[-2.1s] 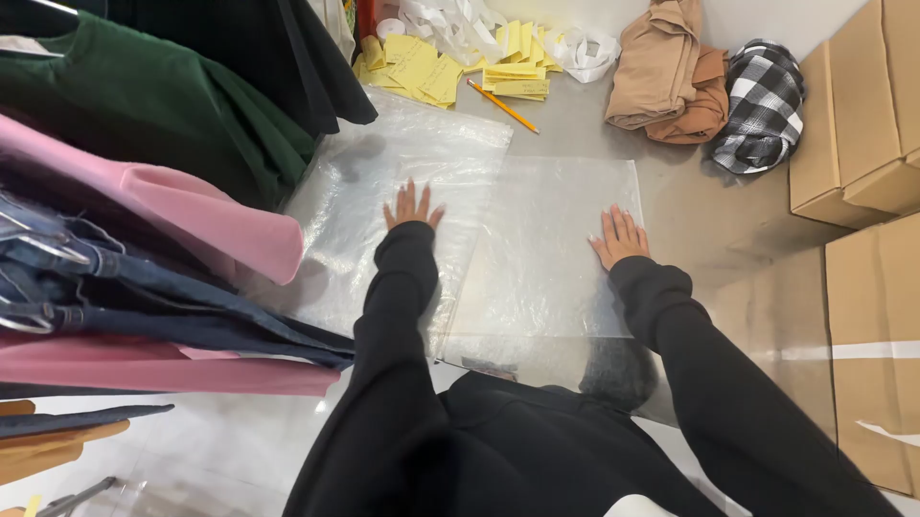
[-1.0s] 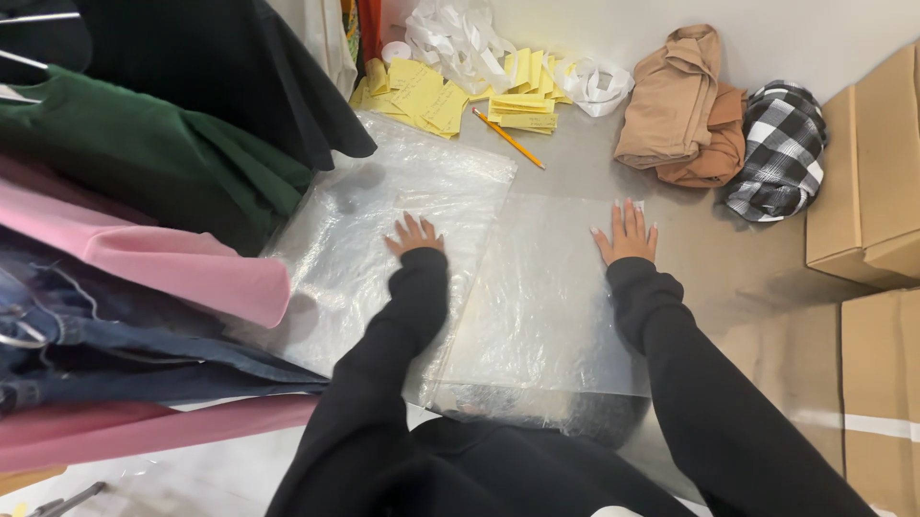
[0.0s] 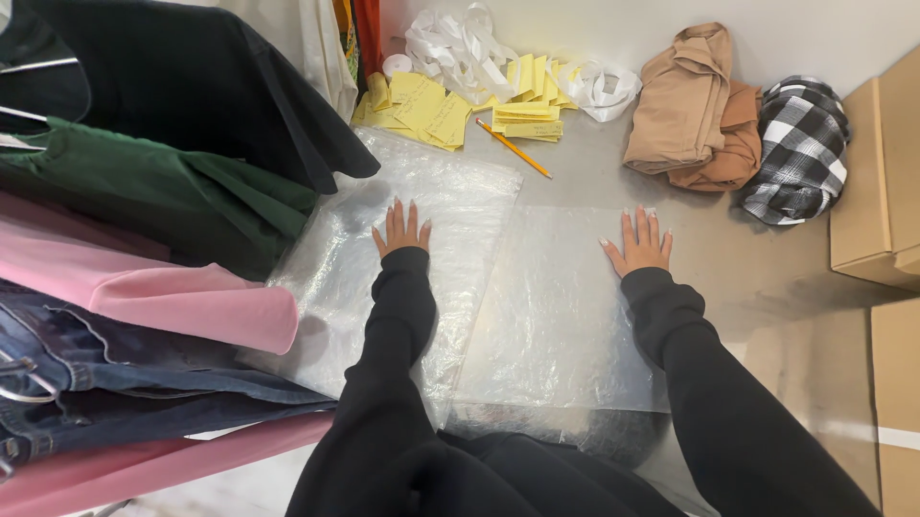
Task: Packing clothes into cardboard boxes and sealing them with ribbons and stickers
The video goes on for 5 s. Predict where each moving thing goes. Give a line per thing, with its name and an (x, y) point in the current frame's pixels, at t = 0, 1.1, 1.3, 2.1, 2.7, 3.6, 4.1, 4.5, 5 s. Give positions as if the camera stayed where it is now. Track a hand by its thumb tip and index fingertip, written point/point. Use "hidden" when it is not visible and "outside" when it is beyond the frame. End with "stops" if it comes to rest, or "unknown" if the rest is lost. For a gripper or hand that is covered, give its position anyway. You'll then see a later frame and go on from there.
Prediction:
clear plastic bag: (529, 304) (454, 342) (417, 369) (375, 307) (388, 285) (376, 287) (394, 300) (399, 308) (405, 296)
left hand: (430, 220)/(414, 203) (348, 325)/(343, 324) (320, 373)/(314, 368) (278, 358)/(267, 328) (304, 344)/(279, 326) (320, 361)/(288, 362) (359, 367)/(308, 378) (372, 368)/(320, 374) (331, 321)/(298, 311)
right hand: (602, 239)/(624, 213) (596, 251)/(586, 245) (533, 231)/(517, 226) (463, 170)/(430, 150) (497, 197)/(504, 171) (489, 201)/(505, 179) (487, 222)/(506, 225) (495, 228)/(511, 228) (492, 239)/(510, 238)

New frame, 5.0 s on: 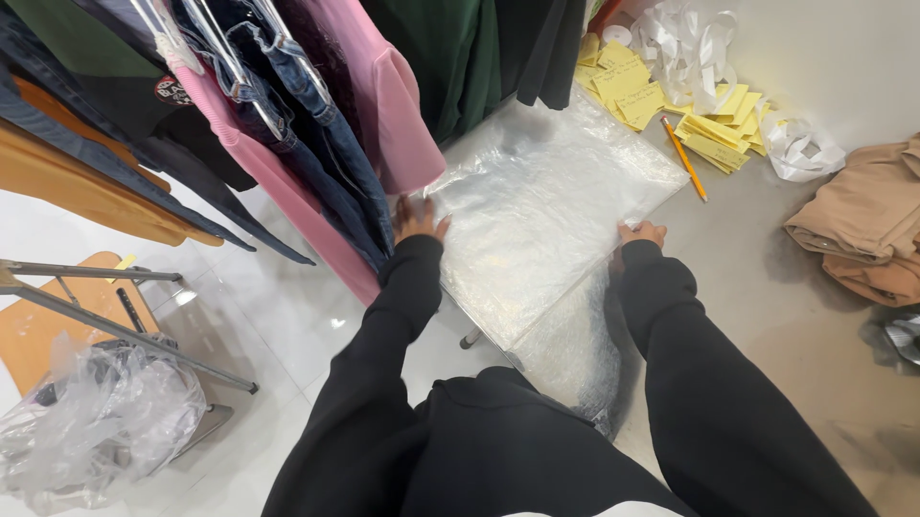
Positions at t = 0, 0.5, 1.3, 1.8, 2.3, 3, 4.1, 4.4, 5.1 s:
clear plastic bag: (543, 218) (542, 211) (543, 203) (537, 199) stops
left hand: (455, 213)/(430, 192) (467, 247)/(427, 230) (454, 255)/(440, 221) (456, 249)/(446, 236) (488, 215)/(487, 209) (734, 391)/(730, 386) outside outside outside
right hand: (620, 224)/(634, 233) (620, 233)/(622, 246) (617, 231)/(621, 241) (630, 240)/(629, 257) (681, 297)/(670, 305) outside outside outside outside

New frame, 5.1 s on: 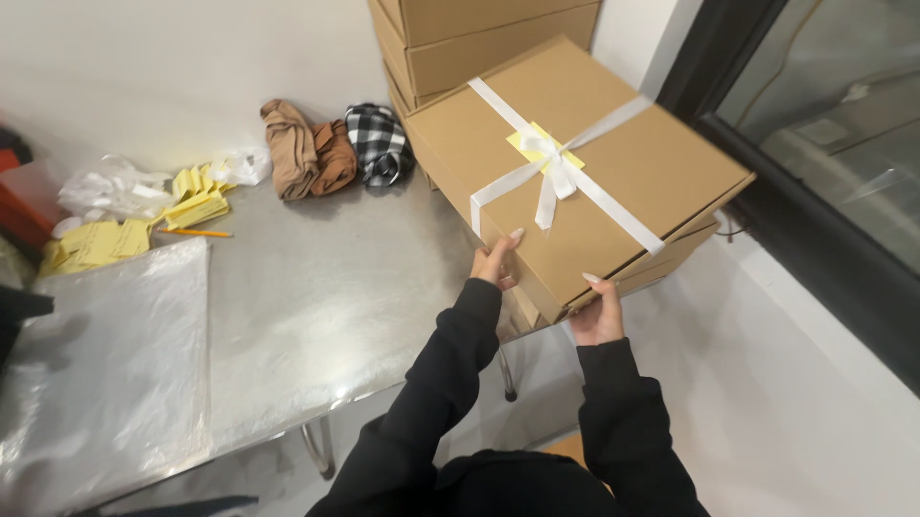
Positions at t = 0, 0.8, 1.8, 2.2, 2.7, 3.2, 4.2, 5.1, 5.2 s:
flat cardboard box: (572, 175) (344, 301) (330, 266) (344, 266) (330, 238) stops
white ribbon: (552, 161) (341, 304) (319, 256) stops
yellow paper note: (545, 149) (329, 303) (327, 269) (327, 269) (327, 269) (346, 210) (205, 240) hidden hidden
left hand: (523, 233)/(497, 249) (289, 387)/(304, 394) (297, 334)/(318, 371) (281, 308)/(284, 313) (281, 265)/(291, 275) (280, 273)/(286, 279) (212, 252)/(219, 258) (215, 227)/(218, 229) (229, 218)/(232, 219)
right hand: (587, 267)/(587, 253) (468, 322)/(459, 314) (432, 259)/(436, 264) (429, 263)/(449, 257) (369, 251)/(369, 241) (399, 216)/(399, 214) (280, 211)/(291, 223) (278, 220)/(287, 226) (280, 229)/(285, 229)

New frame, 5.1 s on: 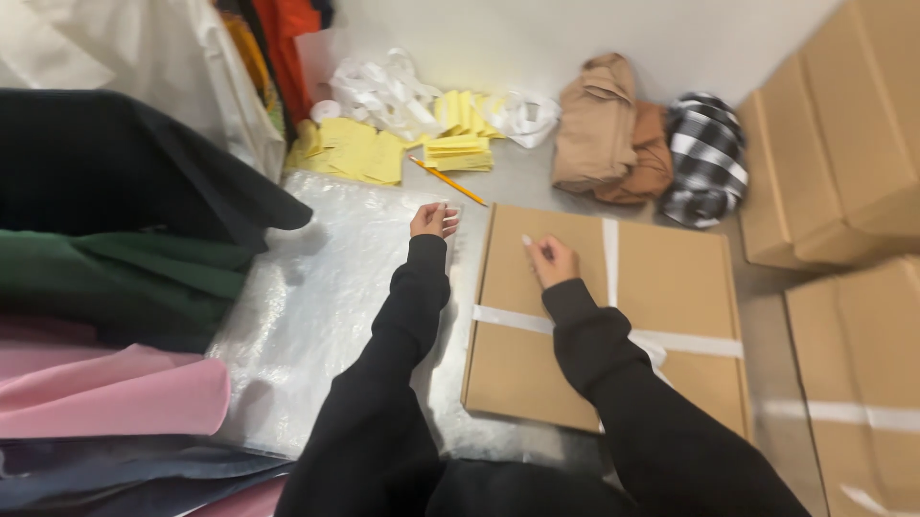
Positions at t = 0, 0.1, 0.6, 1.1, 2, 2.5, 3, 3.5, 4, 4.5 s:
white ribbon: (644, 345) (644, 345) (611, 315) (609, 323) (611, 319) (622, 330) (621, 329) (606, 338) (619, 346) (600, 327)
left hand: (443, 204)/(444, 205) (467, 207)/(468, 207) (594, 313)/(589, 299) (596, 319)/(589, 304) (592, 329)/(590, 323) (613, 383)/(614, 377) (602, 340)/(600, 339) (605, 340)/(585, 311) (612, 359)/(609, 353) (578, 316)/(574, 297)
right hand: (527, 244)/(532, 256) (526, 261)/(532, 262) (656, 331)/(662, 322) (638, 345)/(646, 342) (640, 340)/(649, 324) (634, 345)/(651, 323) (621, 343)/(626, 340) (632, 337)/(645, 324) (617, 315)/(606, 308) (803, 355)/(767, 323)

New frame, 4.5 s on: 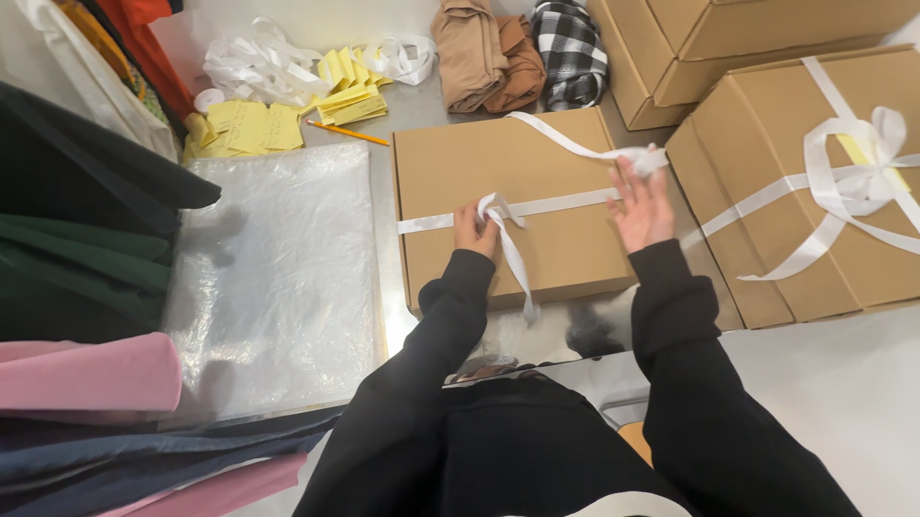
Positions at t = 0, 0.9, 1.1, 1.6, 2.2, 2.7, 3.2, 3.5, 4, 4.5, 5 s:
white ribbon: (506, 213) (518, 215) (517, 211) (521, 187) (515, 286) (500, 311) (526, 326) (521, 316) (528, 321) (554, 313) (588, 306)
left hand: (493, 219)/(486, 204) (463, 200)/(453, 206) (470, 202)/(456, 221) (426, 189)/(415, 199) (413, 289)/(398, 303) (449, 336)/(442, 340) (528, 306)/(526, 322) (540, 320)/(520, 311) (554, 339)/(552, 338) (546, 312)/(544, 276) (510, 305)/(518, 299)
right hand: (661, 169)/(634, 158) (565, 193)/(575, 194) (568, 188)/(579, 200) (614, 165)/(622, 176) (615, 256)/(624, 259) (583, 317)/(589, 314) (538, 361)/(541, 358) (550, 344)/(543, 330) (531, 297)/(520, 301) (567, 328)/(560, 344) (603, 285)/(586, 289)

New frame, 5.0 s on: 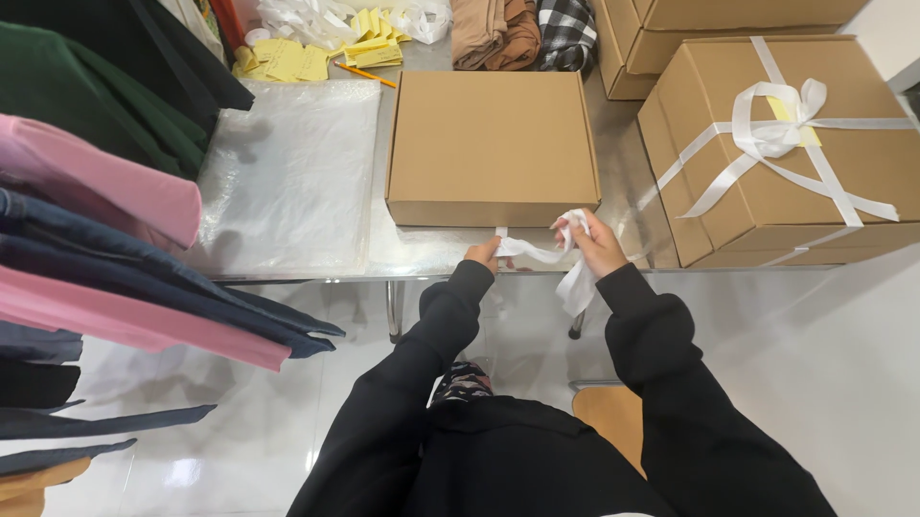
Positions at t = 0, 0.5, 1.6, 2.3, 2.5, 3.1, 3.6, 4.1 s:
white ribbon: (563, 251) (483, 255) (540, 258) (581, 248) (555, 240) (538, 232) (437, 216) (381, 125)
left hand: (497, 253)/(506, 250) (479, 235)/(486, 241) (483, 235)/(504, 243) (534, 258)/(539, 259) (549, 246)/(558, 247) (554, 296)/(548, 264) (388, 211)/(410, 210) (360, 112)/(375, 104)
right hand: (572, 217)/(558, 222) (509, 248)/(492, 252) (545, 230)/(545, 240) (590, 225)/(593, 239) (553, 243)/(551, 251) (554, 201)/(554, 225) (456, 217)/(468, 232) (365, 161)/(374, 146)

